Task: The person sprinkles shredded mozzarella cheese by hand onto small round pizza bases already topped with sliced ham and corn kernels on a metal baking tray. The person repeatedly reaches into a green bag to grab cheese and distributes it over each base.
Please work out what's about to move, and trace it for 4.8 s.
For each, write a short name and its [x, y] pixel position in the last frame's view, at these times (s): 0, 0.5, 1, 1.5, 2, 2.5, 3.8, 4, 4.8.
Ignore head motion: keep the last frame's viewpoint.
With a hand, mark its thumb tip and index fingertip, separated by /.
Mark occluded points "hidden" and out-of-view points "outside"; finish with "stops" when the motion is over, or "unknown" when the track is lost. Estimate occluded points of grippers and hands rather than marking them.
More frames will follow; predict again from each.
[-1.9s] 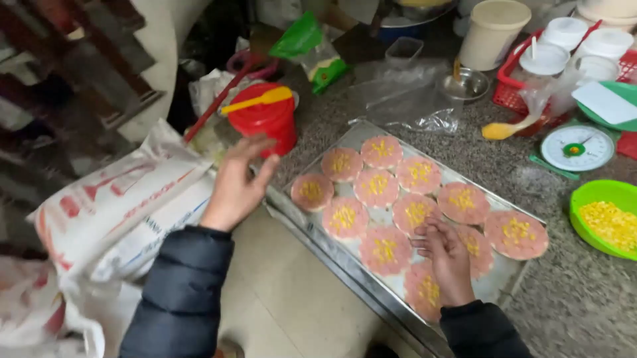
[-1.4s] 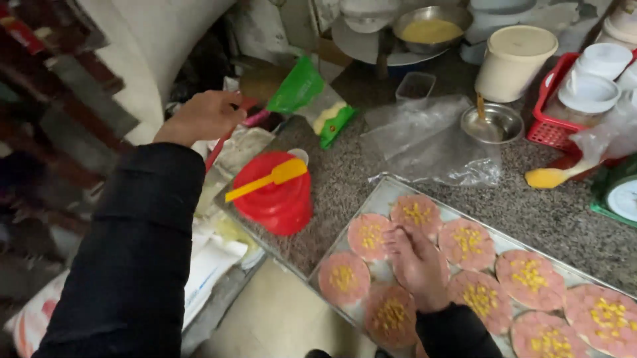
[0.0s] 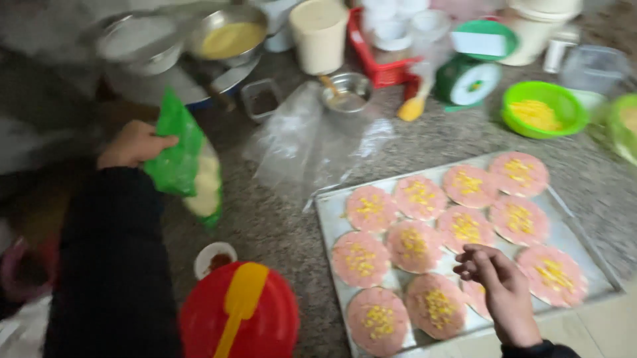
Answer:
green mozzarella bag: [187, 159] [378, 104] outside outside outside outside outside [636, 206] [635, 217]
left hand: [177, 140]/[162, 147] [409, 66]/[402, 68] outside outside outside/[611, 220] outside/[610, 237] [584, 228]/[583, 238] [585, 224]/[581, 235] [599, 220]/[604, 229]
right hand: [479, 253]/[466, 250] outside outside outside outside outside outside outside outside

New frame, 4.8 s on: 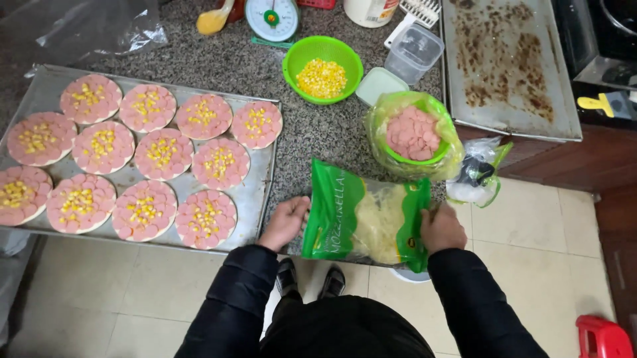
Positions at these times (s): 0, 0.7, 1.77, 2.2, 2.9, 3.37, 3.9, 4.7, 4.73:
green mozzarella bag: [368, 216] [380, 210] [383, 218] [385, 214] [376, 206] [370, 208] [374, 208] [365, 203] [366, 205]
left hand: [308, 200]/[312, 211] [317, 195]/[319, 201] [333, 212]/[331, 216] [320, 207]/[318, 215] [304, 196]/[303, 203] [296, 197]/[292, 203] [326, 205]/[325, 197] [317, 190]/[323, 185] [316, 189]/[322, 184]
right hand: [425, 210]/[436, 210] [323, 201]/[327, 204] [334, 207]/[333, 217] [329, 212]/[334, 215] [357, 191]/[364, 200] [359, 194]/[366, 198] [348, 207]/[355, 203] [339, 196]/[333, 190] [340, 197]/[333, 193]

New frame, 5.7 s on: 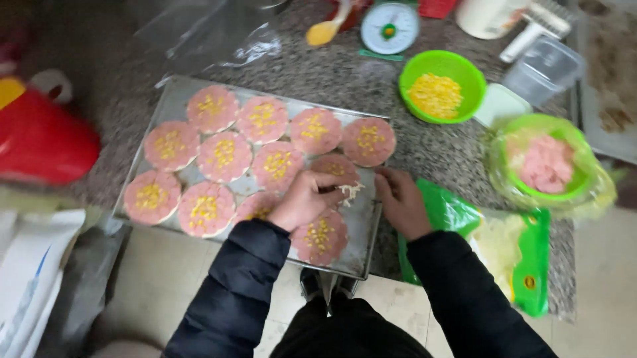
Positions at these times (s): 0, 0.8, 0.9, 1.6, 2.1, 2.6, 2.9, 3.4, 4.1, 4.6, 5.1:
green mozzarella bag: [480, 247] [480, 247] [480, 247] [480, 247] [480, 247] [480, 247] [480, 247] [480, 247] [480, 247] [480, 247] [490, 256]
pinch of shredded mozzarella: [349, 192] [206, 103] [210, 104] [209, 105] [212, 112] [222, 112] [217, 113] [212, 111] stops
left hand: [350, 194]/[354, 182] [209, 105]/[219, 94] [209, 104]/[219, 93] [199, 87]/[211, 84] [200, 109]/[214, 105] [209, 112]/[219, 106] [202, 111]/[213, 108] [203, 97]/[215, 95] [247, 108]/[258, 108] [252, 115]/[265, 98] [297, 120]/[308, 116]
right hand: [377, 176]/[375, 170] [210, 105]/[218, 105] [216, 106]/[222, 107] [227, 107]/[227, 105] [229, 112]/[229, 109] [245, 109]/[244, 109] [241, 108]/[239, 106] [246, 111]/[245, 107] [280, 116]/[274, 112] [291, 113]/[283, 106] [405, 189]/[431, 178]

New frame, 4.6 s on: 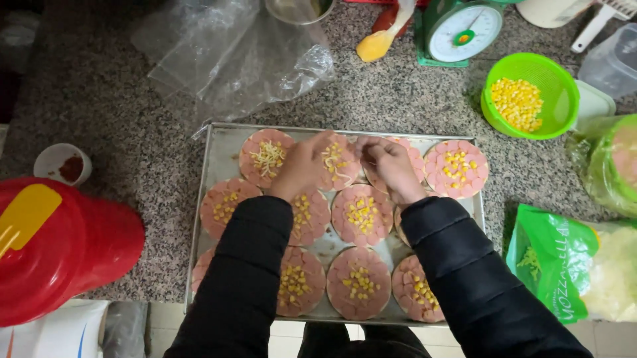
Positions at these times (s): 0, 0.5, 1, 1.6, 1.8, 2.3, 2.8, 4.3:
green mozzarella bag: [575, 266] [601, 274] [587, 265] [579, 261] [573, 261] [577, 267] stops
pinch of shredded mozzarella: hidden hidden hidden hidden [541, 257] [415, 179] [331, 161] [332, 163]
left hand: [319, 156]/[330, 133] [396, 166]/[405, 158] [543, 266]/[542, 249] [550, 252]/[546, 258] [540, 254]/[536, 254] [415, 186]/[415, 175] [331, 167]/[336, 158] [333, 146]/[338, 137]
right hand: [369, 150]/[356, 141] [519, 222]/[553, 209] [567, 256]/[575, 234] [574, 254]/[574, 236] [561, 254]/[562, 235] [432, 171]/[416, 176] [337, 164]/[335, 158] [336, 154]/[333, 146]

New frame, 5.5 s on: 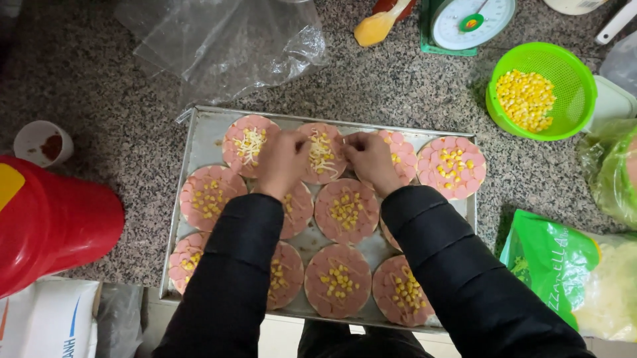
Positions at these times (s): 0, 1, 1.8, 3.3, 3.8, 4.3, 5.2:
green mozzarella bag: [575, 278] [575, 278] [575, 278] [577, 272] [594, 287] [600, 282] [600, 282]
pinch of shredded mozzarella: hidden hidden hidden [568, 279] [503, 240] [390, 161] [385, 159]
left hand: [309, 146]/[309, 146] [297, 146]/[303, 142] [408, 175]/[411, 171] [556, 271]/[542, 276] [499, 238]/[499, 227] [396, 165]/[404, 155] [374, 154]/[378, 153]
right hand: [342, 148]/[342, 142] [351, 136]/[345, 131] [485, 196]/[499, 179] [576, 278]/[574, 269] [525, 236]/[527, 228] [391, 160]/[390, 158] [394, 161]/[390, 151]

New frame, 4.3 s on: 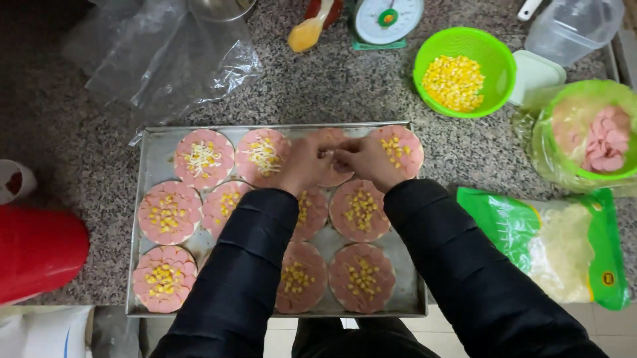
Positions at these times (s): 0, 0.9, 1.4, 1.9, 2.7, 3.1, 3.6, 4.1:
left hand: [340, 157]/[346, 146] [317, 149]/[324, 148] [328, 150]/[333, 145] [316, 159]/[322, 154] [349, 161]/[352, 154] [465, 239]/[470, 232] [477, 242]/[472, 250] [445, 219]/[443, 221]
right hand: [332, 152]/[334, 151] [338, 153]/[335, 144] [335, 153]/[334, 149] [347, 152]/[344, 145] [451, 233]/[478, 208] [516, 245]/[530, 223] [521, 245]/[528, 229] [492, 241]/[501, 219]

